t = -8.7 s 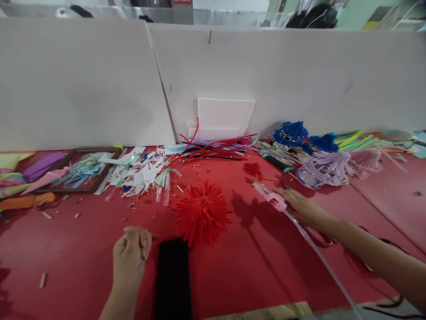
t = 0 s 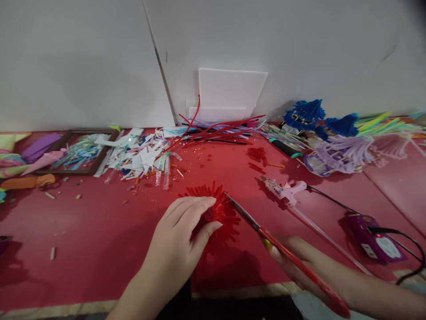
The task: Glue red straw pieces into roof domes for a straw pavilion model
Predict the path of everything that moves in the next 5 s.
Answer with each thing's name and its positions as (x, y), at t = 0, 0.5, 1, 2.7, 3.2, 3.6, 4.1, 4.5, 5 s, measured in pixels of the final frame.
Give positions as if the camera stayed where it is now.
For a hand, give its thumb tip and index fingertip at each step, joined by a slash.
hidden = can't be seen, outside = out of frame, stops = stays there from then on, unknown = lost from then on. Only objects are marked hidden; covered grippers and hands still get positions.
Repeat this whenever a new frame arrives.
scissors with red and yellow handles: (258, 228) (258, 229) (262, 230) hidden hidden (251, 230) stops
left hand: (215, 221)/(214, 202) (213, 218)/(213, 201) (208, 220)/(216, 203) (211, 217)/(210, 194) (211, 219)/(211, 198) (210, 218)/(210, 198) (206, 215)/(210, 198) stops

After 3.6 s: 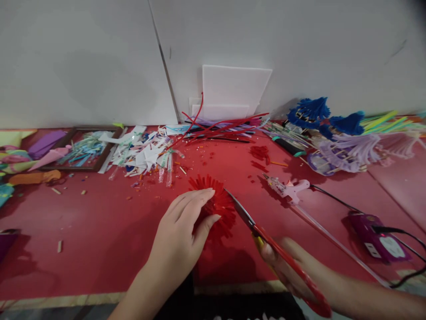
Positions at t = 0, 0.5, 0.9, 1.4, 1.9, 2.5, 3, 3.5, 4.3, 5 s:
red straw roof dome: (213, 208) (213, 206) (213, 205) (213, 205) (212, 203) (209, 203) (208, 201) stops
scissors with red and yellow handles: (254, 227) (254, 227) (254, 226) (252, 224) (252, 224) (249, 222) (248, 220) (250, 220) (247, 217) (248, 217)
left hand: (214, 214)/(214, 194) (209, 211)/(213, 194) (208, 211)/(214, 193) (207, 211)/(216, 194) (203, 206)/(216, 192) (210, 207)/(207, 189) (209, 206)/(207, 189) (207, 203)/(209, 186) (205, 203)/(207, 185) (213, 206)/(204, 182)
right hand: (261, 243)/(277, 271) (260, 244)/(272, 271) (260, 240)/(270, 268) (256, 240)/(267, 264) (256, 243)/(269, 262) (254, 233)/(260, 258) (250, 235)/(264, 255) (255, 232)/(260, 254) (251, 230)/(265, 250) (251, 230)/(260, 251)

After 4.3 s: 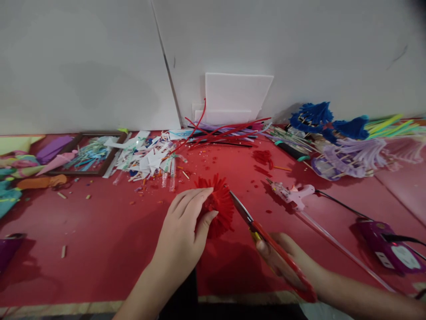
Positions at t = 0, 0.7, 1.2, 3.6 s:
left hand: (209, 209)/(212, 191) (217, 212)/(208, 188) (209, 208)/(203, 189) (212, 204)/(203, 188)

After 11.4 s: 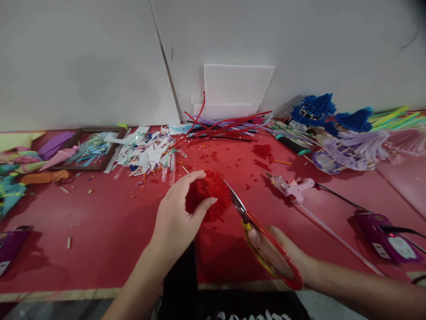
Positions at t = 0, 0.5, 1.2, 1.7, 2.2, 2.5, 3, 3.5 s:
scissors with red and yellow handles: hidden (246, 216) (245, 219) (241, 210) (247, 211) (280, 228) (285, 220) (285, 220)
left hand: (212, 196)/(203, 176) (208, 194)/(202, 175) (206, 194)/(201, 176) (205, 195)/(202, 177) (207, 194)/(200, 174) (195, 198)/(181, 173) (200, 224)/(163, 186) (192, 210)/(181, 194)

